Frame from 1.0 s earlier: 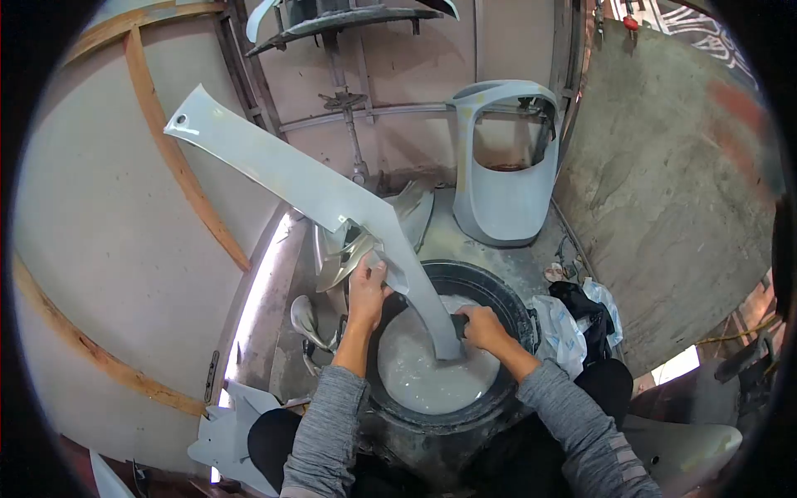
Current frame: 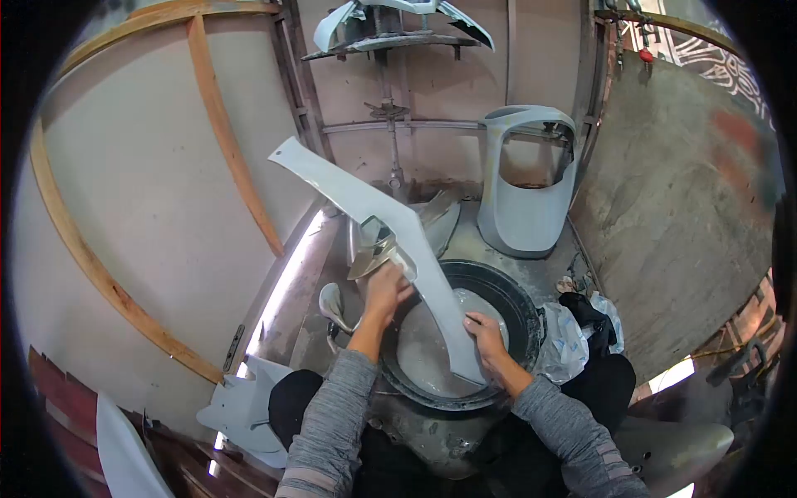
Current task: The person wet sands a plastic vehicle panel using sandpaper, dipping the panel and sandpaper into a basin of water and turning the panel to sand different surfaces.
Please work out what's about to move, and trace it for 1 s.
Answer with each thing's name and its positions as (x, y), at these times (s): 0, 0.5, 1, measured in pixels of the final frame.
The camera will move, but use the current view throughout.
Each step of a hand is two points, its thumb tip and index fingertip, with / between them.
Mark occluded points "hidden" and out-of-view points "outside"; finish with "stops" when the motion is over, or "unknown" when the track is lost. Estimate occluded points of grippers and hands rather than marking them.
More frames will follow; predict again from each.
long angled gray plastic panel: (401, 222) (387, 207) (357, 243)
left hand: (404, 268)/(409, 265) (435, 336)/(411, 321) (377, 334)/(343, 310)
right hand: (462, 322)/(459, 315) (426, 299)/(421, 294) (371, 296)/(370, 289)

